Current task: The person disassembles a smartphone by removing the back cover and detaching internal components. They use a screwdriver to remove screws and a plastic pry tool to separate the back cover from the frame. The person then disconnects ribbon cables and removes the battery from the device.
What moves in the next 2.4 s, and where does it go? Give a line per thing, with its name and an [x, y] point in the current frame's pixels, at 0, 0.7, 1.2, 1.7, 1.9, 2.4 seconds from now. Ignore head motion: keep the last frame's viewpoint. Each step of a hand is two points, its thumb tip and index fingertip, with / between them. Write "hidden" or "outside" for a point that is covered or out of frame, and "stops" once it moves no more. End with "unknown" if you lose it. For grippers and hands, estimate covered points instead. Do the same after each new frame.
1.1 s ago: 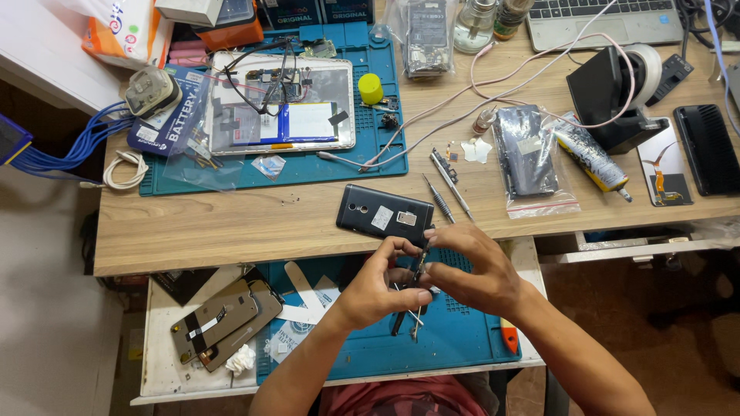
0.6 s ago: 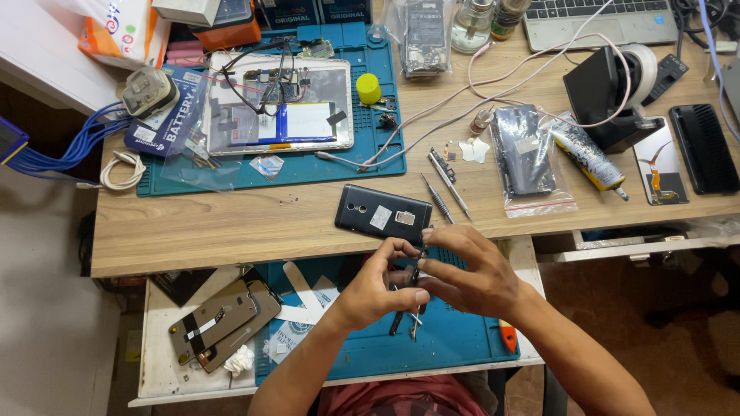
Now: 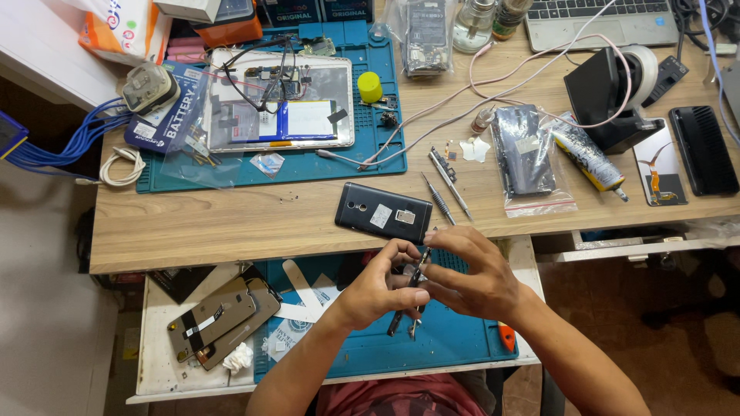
left hand: [426, 298]/[420, 258] [428, 300]/[419, 258] [427, 301]/[420, 258] [427, 302]/[411, 243] [427, 306]/[407, 238] [429, 310]/[413, 240]

